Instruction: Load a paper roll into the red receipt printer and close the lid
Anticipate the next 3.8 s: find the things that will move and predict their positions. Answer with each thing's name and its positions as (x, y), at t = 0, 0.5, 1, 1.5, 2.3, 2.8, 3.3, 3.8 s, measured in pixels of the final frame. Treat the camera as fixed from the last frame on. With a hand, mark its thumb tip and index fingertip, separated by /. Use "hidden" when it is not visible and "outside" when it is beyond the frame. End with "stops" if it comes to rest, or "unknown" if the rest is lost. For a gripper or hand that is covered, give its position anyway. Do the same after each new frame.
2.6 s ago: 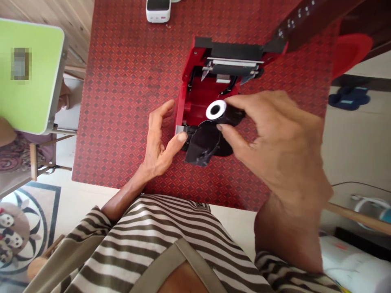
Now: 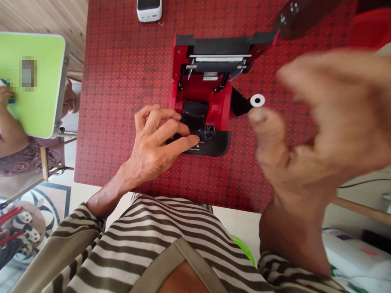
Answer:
red and black receipt printer: (204, 99) (202, 111) (203, 112) (202, 112) (201, 112) (204, 114) (202, 113) (202, 103)
left hand: (183, 137)/(198, 142) (186, 137)/(197, 139) (190, 134)/(200, 137) (169, 121)/(160, 89) (170, 119)/(169, 102) (174, 130)/(171, 111) stops
right hand: (241, 114)/(252, 61) (250, 103)/(212, 96) (226, 135)/(203, 125) (221, 138)/(202, 128) (228, 149)/(230, 124) (225, 158)/(214, 135) (224, 158)/(213, 136) (224, 158)/(211, 137)

